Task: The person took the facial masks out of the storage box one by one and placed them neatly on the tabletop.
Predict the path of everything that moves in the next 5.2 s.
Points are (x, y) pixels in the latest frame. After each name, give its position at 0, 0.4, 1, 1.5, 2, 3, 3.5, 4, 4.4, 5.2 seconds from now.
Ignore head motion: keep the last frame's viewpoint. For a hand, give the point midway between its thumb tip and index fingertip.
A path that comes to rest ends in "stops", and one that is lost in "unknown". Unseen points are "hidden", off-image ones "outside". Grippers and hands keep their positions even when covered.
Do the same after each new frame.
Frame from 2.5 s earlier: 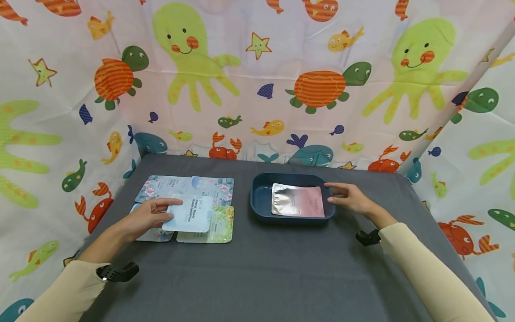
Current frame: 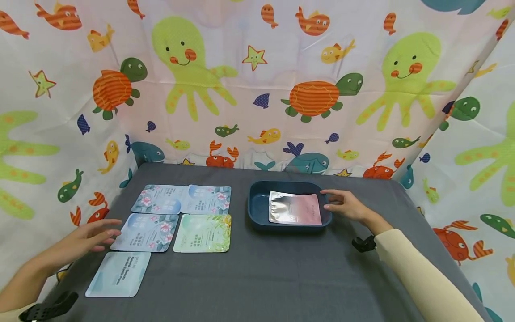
shiny pink facial mask packet: (295, 208) (295, 208) (295, 208) (295, 208) (295, 208) (297, 207) (299, 205) (296, 199) (293, 197) (269, 202)
left hand: (124, 227) (165, 203) (214, 191) (241, 191) (264, 192) (282, 192) (293, 202) (288, 196) (284, 193) (258, 197)

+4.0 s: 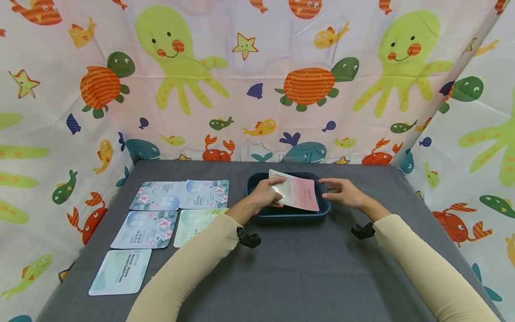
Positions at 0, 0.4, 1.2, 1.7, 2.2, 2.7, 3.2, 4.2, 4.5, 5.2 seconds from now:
shiny pink facial mask packet: (294, 191) (291, 188) (267, 195) (245, 196) (218, 200) (200, 224) (188, 248) (182, 271) (185, 273) (188, 273)
left hand: (286, 188) (281, 185) (256, 191) (233, 192) (207, 196) (189, 218) (180, 241) (173, 261) (171, 261) (158, 254)

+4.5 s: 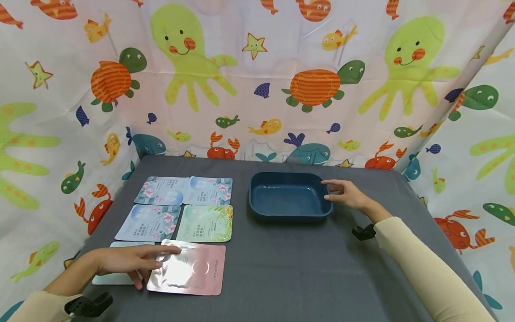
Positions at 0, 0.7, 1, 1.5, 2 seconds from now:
left hand: (174, 255) (161, 247) (159, 236) (166, 222) (182, 207)

